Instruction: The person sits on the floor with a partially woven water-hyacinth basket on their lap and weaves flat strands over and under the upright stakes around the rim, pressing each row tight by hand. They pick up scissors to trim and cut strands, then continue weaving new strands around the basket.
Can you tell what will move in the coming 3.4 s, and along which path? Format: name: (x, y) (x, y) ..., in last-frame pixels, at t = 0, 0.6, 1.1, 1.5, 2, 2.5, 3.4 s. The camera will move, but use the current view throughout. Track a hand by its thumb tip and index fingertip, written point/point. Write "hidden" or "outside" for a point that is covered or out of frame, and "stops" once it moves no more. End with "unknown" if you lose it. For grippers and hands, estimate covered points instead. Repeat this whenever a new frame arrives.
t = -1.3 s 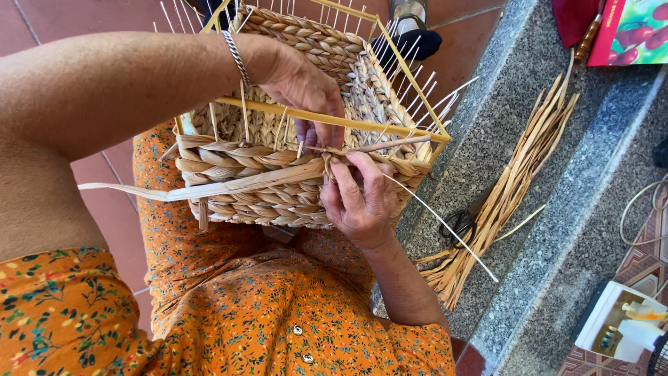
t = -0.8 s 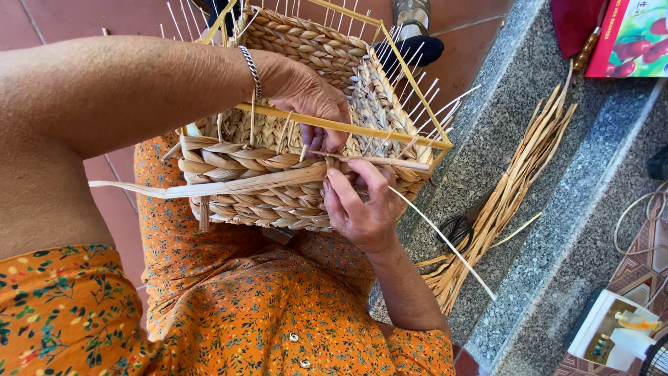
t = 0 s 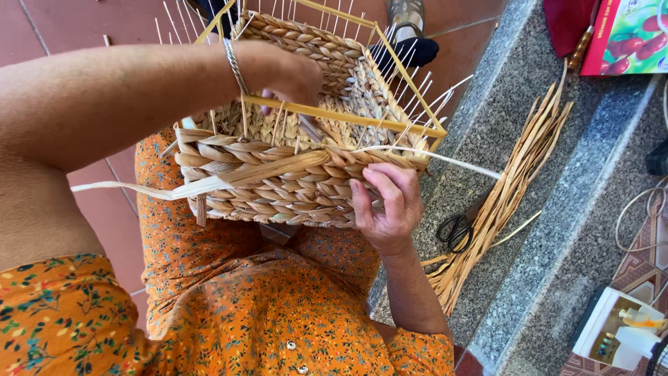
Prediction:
partially woven water-hyacinth basket: (305, 127) (302, 137) (304, 136) (305, 137) (300, 140) (303, 151) (302, 174)
short tan water-hyacinth strand: (311, 129) (308, 131) (306, 130) (282, 121) (282, 123) (277, 118) (309, 144)
long flat pale water-hyacinth strand: (204, 186) (204, 186) (204, 186) (204, 186) (204, 186) (193, 184) (190, 207)
left hand: (317, 124)/(307, 106) (299, 81)/(305, 63) (308, 128)/(305, 128) (297, 132)/(300, 136) (255, 41)/(259, 38) (274, 156)/(265, 143) (273, 205)/(266, 194)
right hand: (352, 180)/(369, 174) (350, 172)/(370, 170) (340, 162)/(359, 155) (332, 168)/(334, 154) (312, 147)/(303, 123) (319, 164)/(311, 138) (327, 167)/(328, 157)

